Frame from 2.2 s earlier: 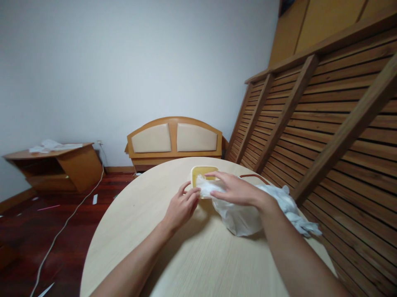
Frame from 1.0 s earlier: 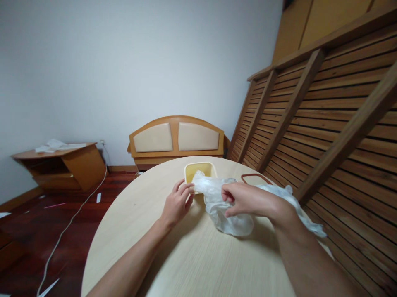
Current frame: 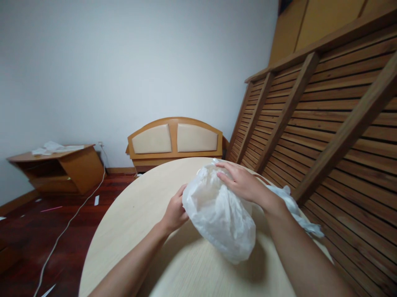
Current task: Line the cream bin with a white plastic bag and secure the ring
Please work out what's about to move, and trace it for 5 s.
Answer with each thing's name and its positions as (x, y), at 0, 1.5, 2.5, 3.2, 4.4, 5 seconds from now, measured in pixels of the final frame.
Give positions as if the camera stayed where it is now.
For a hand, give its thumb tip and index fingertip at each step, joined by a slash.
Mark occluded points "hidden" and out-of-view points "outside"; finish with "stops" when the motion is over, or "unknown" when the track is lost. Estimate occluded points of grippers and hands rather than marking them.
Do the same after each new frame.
white plastic bag: (219, 213) (216, 221) (215, 210) (216, 204) (220, 212) (215, 209)
left hand: (199, 206)/(201, 195) (190, 193)/(194, 187) (181, 185)/(184, 182) (180, 187)/(180, 188) (201, 203)/(204, 201) (202, 214)/(205, 213)
right hand: (217, 173)/(213, 165) (216, 184)/(207, 174) (227, 175)/(228, 177) (232, 168)/(229, 163) (228, 202)/(225, 193) (236, 187)/(229, 183)

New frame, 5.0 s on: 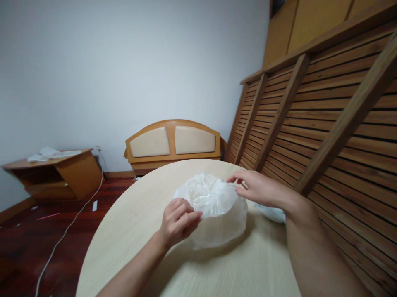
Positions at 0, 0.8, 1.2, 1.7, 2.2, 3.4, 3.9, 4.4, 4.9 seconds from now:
white plastic bag: (212, 211) (217, 213) (217, 216) (219, 221) (218, 219) (217, 217) (215, 208) (214, 209) (210, 209)
left hand: (199, 218)/(202, 216) (191, 206)/(194, 206) (194, 215)/(198, 214) (195, 211)/(202, 203) (209, 222)/(212, 214) (217, 238)/(224, 234) (206, 215)/(213, 210) (189, 199)/(194, 187) (183, 195)/(183, 187)
right hand: (232, 189)/(226, 185) (226, 197)/(225, 199) (227, 191)/(228, 185) (222, 189)/(225, 187) (225, 189)/(221, 185) (210, 180)/(204, 173) (221, 181)/(221, 174) (219, 187)/(216, 179) (222, 181)/(214, 173)

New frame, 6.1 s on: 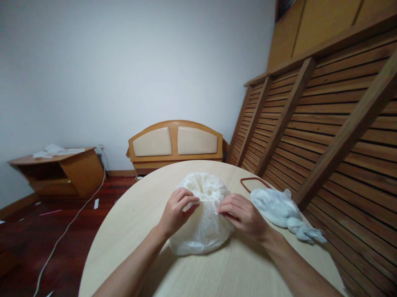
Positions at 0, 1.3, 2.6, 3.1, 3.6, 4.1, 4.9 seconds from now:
white plastic bag: (202, 214) (204, 204) (202, 204) (201, 207) (201, 209) (200, 205) (199, 206)
left hand: (198, 203)/(199, 201) (191, 199)/(196, 194) (183, 199)/(185, 201) (181, 191)/(183, 189) (189, 168)/(190, 168) (190, 169)/(187, 175) (192, 171)/(191, 175)
right hand: (221, 212)/(218, 213) (221, 202)/(219, 203) (223, 201)/(221, 202) (220, 205)/(216, 207) (215, 169)/(214, 171) (212, 170)/(211, 171) (205, 173)/(207, 183)

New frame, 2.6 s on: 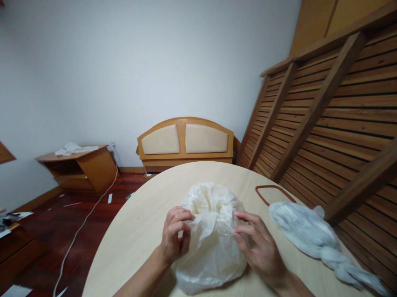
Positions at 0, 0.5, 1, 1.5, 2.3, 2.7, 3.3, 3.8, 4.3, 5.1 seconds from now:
white plastic bag: (210, 236) (208, 239) (208, 236) (208, 228) (206, 230) (206, 229) (206, 226) (205, 226) (201, 218) (209, 225)
small cream bin: hidden hidden hidden hidden hidden (208, 211) (207, 206) (205, 202) (204, 194) (214, 207)
left hand: (186, 226)/(189, 230) (184, 214)/(187, 212) (195, 182)/(196, 179) (196, 182)/(193, 188) (198, 184)/(197, 187) (197, 191)/(201, 189) (196, 191)/(198, 189) (189, 187)/(190, 189) (185, 181)/(185, 180) (199, 191)/(200, 189)
right hand: (237, 232)/(234, 233) (233, 240)/(228, 242) (227, 184)/(224, 185) (222, 182)/(221, 183) (214, 188)/(216, 198) (218, 188)/(211, 183) (217, 184)/(210, 179) (217, 190)/(215, 172) (222, 190)/(209, 185) (223, 183)/(219, 183)

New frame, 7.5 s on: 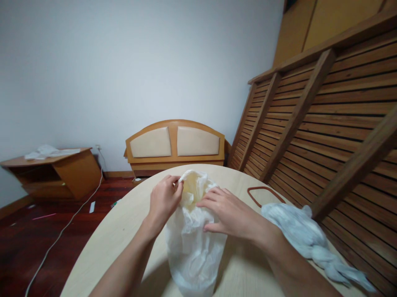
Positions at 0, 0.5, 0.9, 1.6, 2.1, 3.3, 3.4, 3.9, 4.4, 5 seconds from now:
white plastic bag: (196, 235) (197, 229) (198, 230) (205, 240) (202, 237) (204, 246) (204, 247) (199, 238) (203, 233) (217, 236)
small cream bin: (195, 201) (193, 199) (195, 198) (205, 199) (208, 203) (210, 206) (212, 206) (201, 208) (201, 204) (206, 208)
left hand: (181, 182)/(182, 181) (176, 179)/(177, 180) (179, 180)/(180, 180) (190, 187)/(192, 184) (193, 189)/(195, 188) (198, 194)/(201, 193) (199, 195)/(202, 193) (186, 184)/(188, 183) (183, 179)/(185, 179) (196, 193)/(186, 175)
right hand: (203, 224)/(196, 209) (196, 219)/(196, 209) (194, 220)/(192, 207) (189, 247)/(195, 218) (193, 254)/(205, 216) (202, 221)/(199, 226) (200, 223)/(194, 226) (216, 193)/(219, 191) (218, 190)/(216, 197) (225, 184)/(226, 193)

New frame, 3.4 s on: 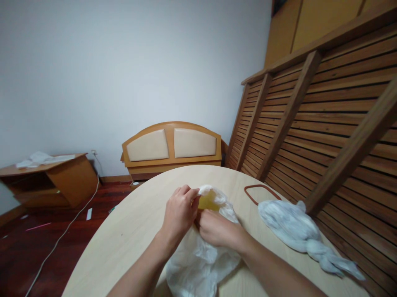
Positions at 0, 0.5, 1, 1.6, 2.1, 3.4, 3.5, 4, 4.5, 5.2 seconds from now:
white plastic bag: (202, 247) (197, 238) (200, 233) (214, 236) (210, 246) (208, 247) (208, 247) (214, 243) (212, 237) (208, 241)
small cream bin: (208, 206) (198, 208) (197, 204) (203, 209) (200, 222) (199, 220) (199, 219) (204, 213) (204, 206) (202, 209)
left hand: (196, 196)/(199, 194) (182, 186)/(184, 185) (179, 181)/(182, 180) (192, 194)/(182, 177) (189, 193)/(190, 193) (186, 192)/(186, 195) (185, 192)/(186, 195) (193, 189)/(188, 178) (202, 195)/(194, 177) (197, 214)/(176, 185)
right hand: (197, 223)/(192, 227) (212, 194)/(215, 191) (213, 190)/(212, 197) (221, 184)/(222, 193) (215, 195)/(216, 204) (208, 192)/(205, 187) (210, 191)/(206, 188) (215, 186)/(211, 184) (209, 181)/(207, 175) (206, 221)/(222, 179)

